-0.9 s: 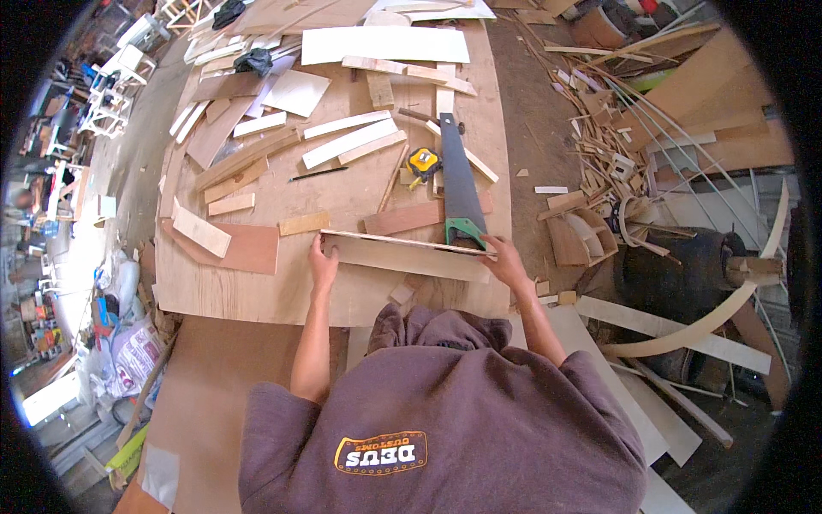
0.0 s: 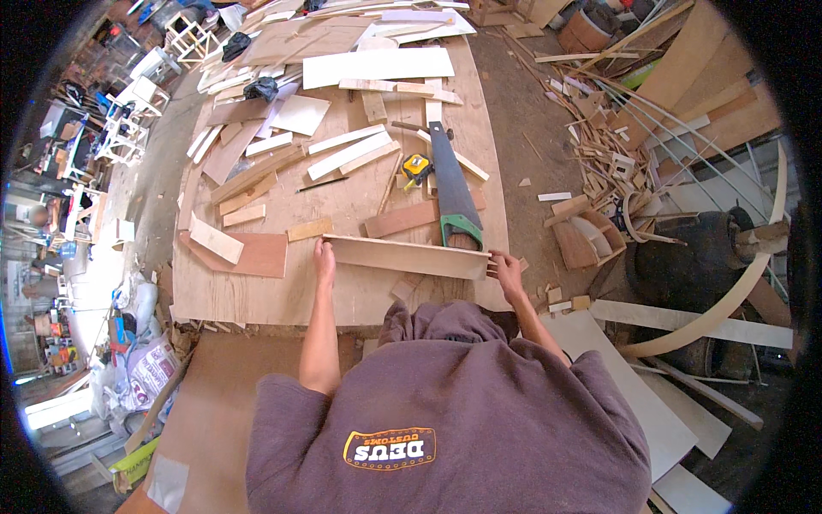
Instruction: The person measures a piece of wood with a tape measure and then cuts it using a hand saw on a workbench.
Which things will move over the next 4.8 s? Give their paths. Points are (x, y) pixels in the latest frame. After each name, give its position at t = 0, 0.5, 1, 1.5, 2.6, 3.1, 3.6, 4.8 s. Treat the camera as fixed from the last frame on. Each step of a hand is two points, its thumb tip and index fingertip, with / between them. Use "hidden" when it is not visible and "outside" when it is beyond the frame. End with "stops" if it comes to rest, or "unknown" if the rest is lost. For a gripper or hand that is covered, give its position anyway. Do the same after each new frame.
long reddish-brown plywood strips (stacked): (407, 256) (402, 245) (401, 255) (404, 268) (405, 279) (403, 273) (405, 274) (395, 276)
left hand: (329, 242)/(329, 236) (315, 240)/(317, 239) (325, 250)/(314, 241) (321, 257)/(315, 253) (321, 267)/(317, 263) (320, 258)/(318, 257) (323, 260)/(321, 260) (323, 262)/(326, 262)
right hand: (491, 254)/(489, 250) (481, 243)/(486, 230) (479, 267)/(488, 240) (477, 284)/(484, 255) (484, 274)/(483, 270) (483, 263)/(481, 263) (484, 263)/(481, 263) (464, 268)/(460, 262)

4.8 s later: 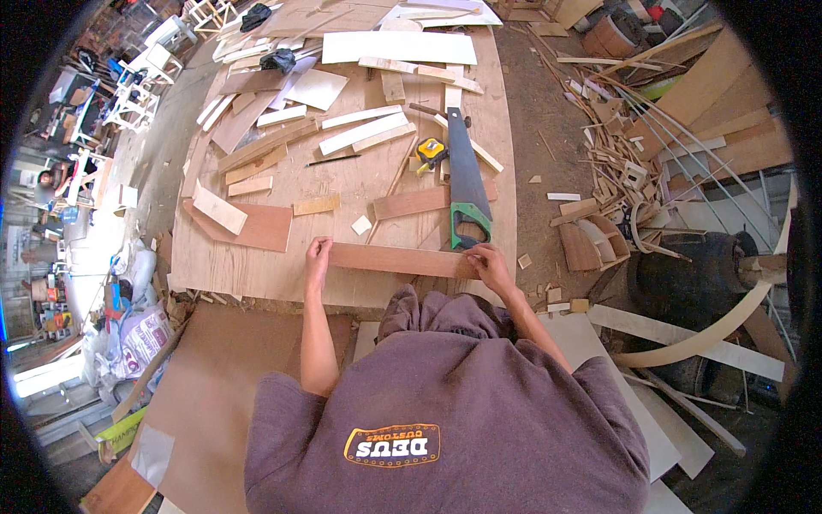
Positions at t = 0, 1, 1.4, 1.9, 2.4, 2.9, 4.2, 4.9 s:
left hand: (329, 239)/(332, 239) (408, 272)/(406, 241) (409, 273)/(407, 242) (391, 273)/(398, 244) (377, 261)/(389, 240) (377, 266)/(380, 239) (448, 259)/(441, 246) (443, 259)/(435, 249)
right hand: (471, 259)/(467, 252) (469, 255)/(468, 250) (467, 254)/(466, 250) (466, 256)/(467, 251) (467, 254)/(468, 250) (469, 254)/(470, 250) (469, 256)/(472, 251) (493, 258)/(494, 259)

